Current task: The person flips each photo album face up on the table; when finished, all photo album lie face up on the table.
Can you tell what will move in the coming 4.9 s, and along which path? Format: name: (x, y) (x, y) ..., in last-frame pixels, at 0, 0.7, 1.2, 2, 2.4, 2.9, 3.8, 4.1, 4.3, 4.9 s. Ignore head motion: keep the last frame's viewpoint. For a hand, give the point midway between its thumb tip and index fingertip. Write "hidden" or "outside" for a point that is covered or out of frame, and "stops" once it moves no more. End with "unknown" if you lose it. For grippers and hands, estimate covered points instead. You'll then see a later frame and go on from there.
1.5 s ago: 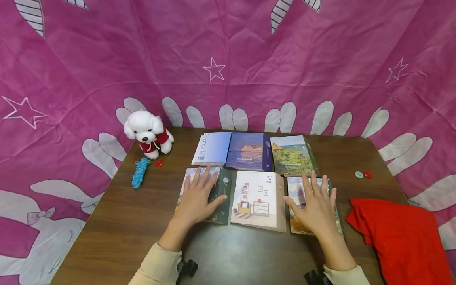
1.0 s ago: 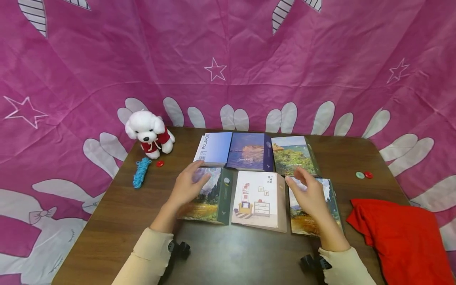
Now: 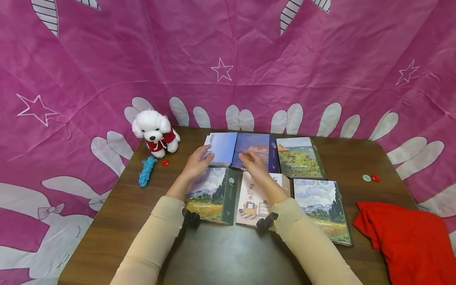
light blue Polaroid photo album: (219, 149) (221, 146) (231, 144) (221, 141) (218, 149) stops
purple seascape photo album: (255, 152) (255, 152) (255, 152) (255, 152) (255, 152) (255, 152) (257, 152) (258, 152) (258, 151) (265, 151)
left hand: (210, 150) (218, 152) (224, 146) (207, 141) (202, 145) (211, 141) (243, 151) (244, 149) (245, 148) (256, 150)
right hand: (240, 152) (233, 148) (236, 146) (219, 151) (216, 157) (240, 148) (276, 147) (276, 148) (276, 149) (282, 148)

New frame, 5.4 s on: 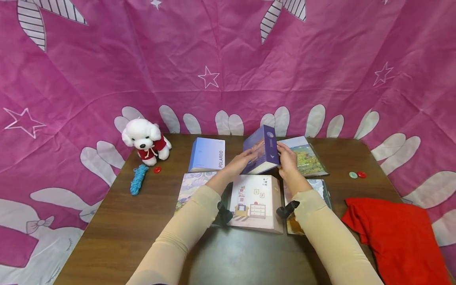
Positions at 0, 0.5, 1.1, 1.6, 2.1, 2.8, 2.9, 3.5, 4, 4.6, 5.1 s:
purple seascape photo album: (260, 150) (258, 146) (254, 148) (255, 154) stops
olive green cliff landscape photo album: (301, 156) (301, 156) (301, 156) (301, 156) (301, 156) (291, 154) (294, 155) (294, 155) (301, 151) (297, 146) (291, 152)
left hand: (253, 150) (254, 145) (244, 143) (240, 151) (245, 145) (284, 154) (285, 155) (288, 160) (296, 158) (294, 141) (281, 148)
right hand: (275, 143) (265, 139) (262, 152) (268, 152) (287, 143) (320, 148) (323, 151) (316, 157) (317, 155) (304, 146) (301, 153)

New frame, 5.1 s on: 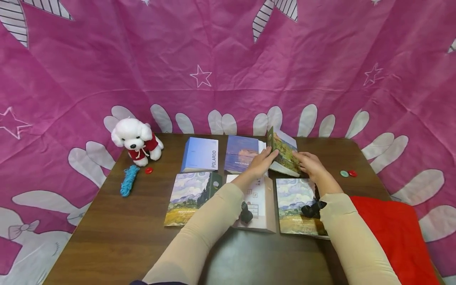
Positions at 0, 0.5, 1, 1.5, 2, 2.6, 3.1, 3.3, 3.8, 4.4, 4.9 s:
dark green wheat field photo album: (194, 199) (194, 199) (194, 199) (194, 199) (194, 199) (194, 199) (194, 199) (196, 199) (197, 199) (199, 198) (205, 195)
left hand: (274, 147) (278, 156) (270, 161) (249, 172) (227, 183) (202, 190) (183, 190) (184, 191) (183, 191) (185, 191) (194, 189)
right hand: (294, 152) (307, 154) (300, 157) (277, 168) (257, 179) (236, 189) (222, 192) (217, 193) (211, 194) (214, 190) (218, 185)

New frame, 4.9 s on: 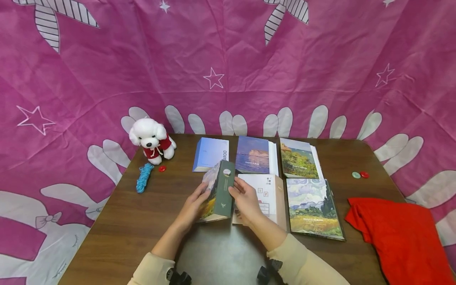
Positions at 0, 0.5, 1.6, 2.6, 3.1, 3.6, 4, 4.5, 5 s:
dark green wheat field photo album: (217, 192) (216, 189) (204, 193) (203, 197) stops
pale pink photo album with room drawing: (259, 202) (259, 202) (259, 202) (259, 202) (259, 202) (259, 201) (258, 201) (259, 198) (274, 195)
left hand: (206, 187) (206, 182) (187, 183) (211, 177) (232, 179) (246, 186) (247, 190) (251, 191) (264, 190)
right hand: (229, 183) (227, 177) (218, 186) (264, 175) (279, 179) (274, 184) (273, 185) (279, 181) (287, 174)

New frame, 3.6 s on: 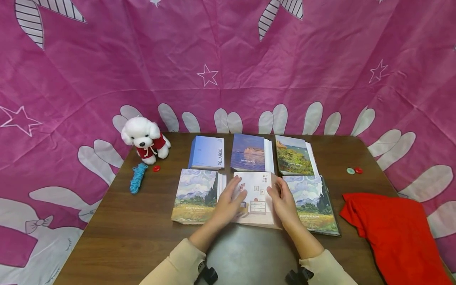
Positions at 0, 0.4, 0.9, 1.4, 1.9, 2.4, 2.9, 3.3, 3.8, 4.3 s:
pale pink photo album with room drawing: (255, 199) (255, 199) (255, 197) (270, 193) (266, 190) (255, 191) (256, 197) stops
left hand: (242, 185) (243, 188) (248, 190) (260, 189) (256, 176) (245, 174) (239, 181) (230, 173) (252, 173) (280, 182)
right hand: (270, 182) (269, 183) (275, 179) (283, 172) (276, 169) (266, 179) (270, 181) (274, 183) (296, 180) (323, 182)

